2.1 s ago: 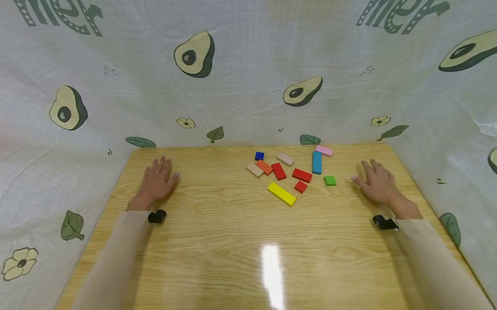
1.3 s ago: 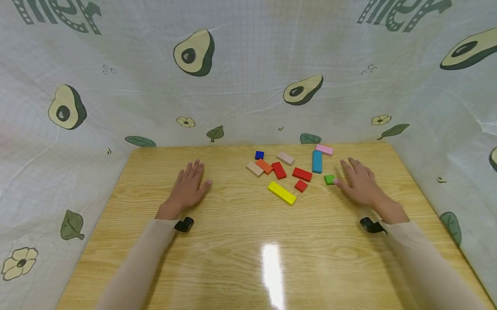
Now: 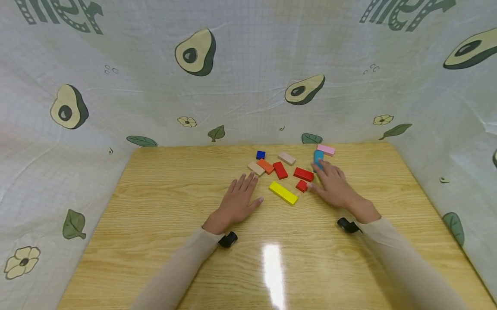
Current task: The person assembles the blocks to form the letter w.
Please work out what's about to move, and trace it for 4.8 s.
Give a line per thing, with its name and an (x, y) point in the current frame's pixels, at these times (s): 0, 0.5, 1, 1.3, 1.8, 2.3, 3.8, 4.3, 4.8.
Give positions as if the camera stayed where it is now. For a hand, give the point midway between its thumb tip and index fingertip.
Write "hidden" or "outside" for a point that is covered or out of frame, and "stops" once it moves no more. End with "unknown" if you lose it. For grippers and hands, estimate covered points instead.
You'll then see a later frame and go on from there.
long yellow block: (283, 193) (283, 193) (283, 193) (283, 193) (284, 195) (283, 196) (282, 198) (268, 196) (240, 197)
left hand: (261, 189) (277, 195) (289, 201) (289, 202) (288, 203) (288, 204) (288, 203) (274, 200) (244, 202)
right hand: (314, 175) (307, 175) (299, 174) (296, 173) (293, 172) (290, 171) (282, 172) (281, 172) unknown

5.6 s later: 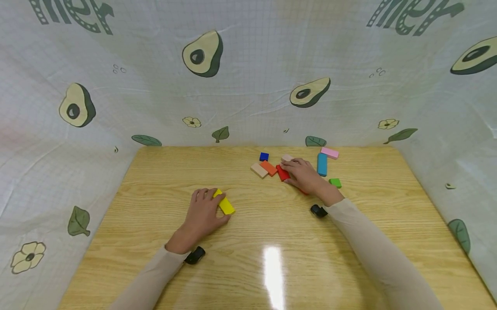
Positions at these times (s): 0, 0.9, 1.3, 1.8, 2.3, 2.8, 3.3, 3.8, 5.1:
red rectangular block: (283, 173) (283, 173) (283, 173) (280, 168) (250, 177) (230, 180) (223, 180) (217, 180) (211, 183)
right hand: (285, 174) (285, 174) (284, 175) (281, 170) (250, 179) (229, 181) (220, 181) (216, 180) (212, 181)

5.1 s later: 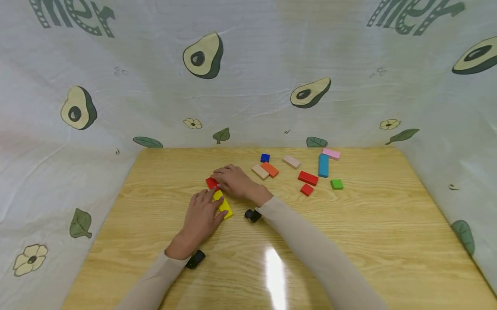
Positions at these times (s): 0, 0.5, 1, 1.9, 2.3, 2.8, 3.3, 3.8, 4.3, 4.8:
small red square block: (307, 189) (307, 189) (307, 189) (307, 189) (306, 191) (300, 195) (277, 203) (256, 210) (245, 216) (241, 218)
right hand: (213, 182) (235, 181) (273, 180) (309, 191) (311, 193) (303, 198) (279, 207) (257, 214) (244, 220) (240, 222)

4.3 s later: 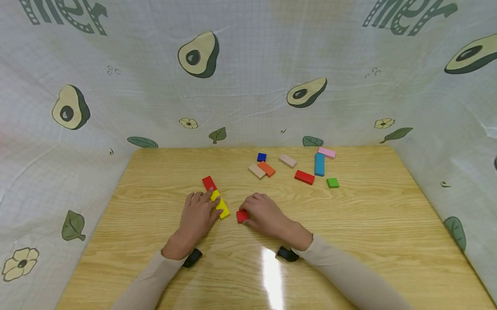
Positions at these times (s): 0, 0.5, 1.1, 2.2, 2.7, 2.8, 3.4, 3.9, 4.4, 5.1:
natural wood rectangular block: (257, 171) (257, 171) (257, 171) (257, 171) (257, 171) (257, 171) (257, 171) (255, 172) (254, 175) (249, 186)
right hand: (241, 220) (237, 221) (235, 221) (257, 190) (265, 177) (266, 176) (261, 170) (258, 170) (254, 177) (249, 189)

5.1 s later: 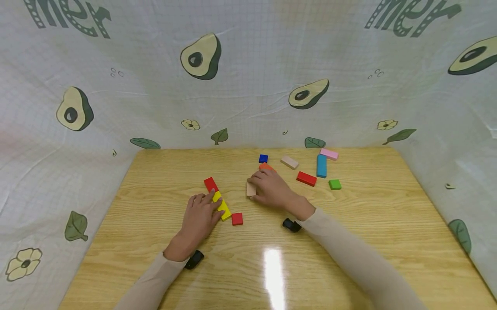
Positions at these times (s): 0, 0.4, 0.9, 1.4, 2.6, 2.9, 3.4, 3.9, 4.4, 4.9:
natural wood rectangular block: (251, 188) (251, 197) (249, 202) stops
right hand: (250, 190) (250, 199) (248, 204) (247, 206) (252, 199) (262, 187) (270, 174) (269, 175) (266, 173) (265, 174)

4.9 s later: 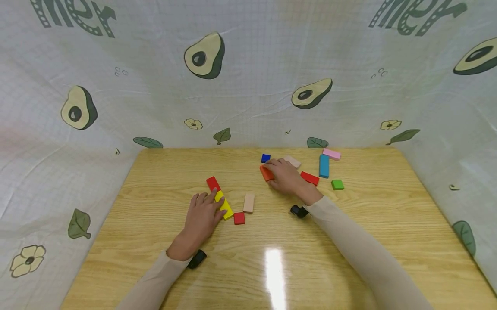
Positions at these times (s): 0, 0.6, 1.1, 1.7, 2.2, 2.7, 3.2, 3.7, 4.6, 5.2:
orange rectangular block: (266, 173) (265, 177) (257, 181) (254, 182) stops
right hand: (267, 174) (265, 179) (257, 182) (253, 184) (252, 183) (252, 184) (252, 186) (253, 184) (267, 178) (273, 169)

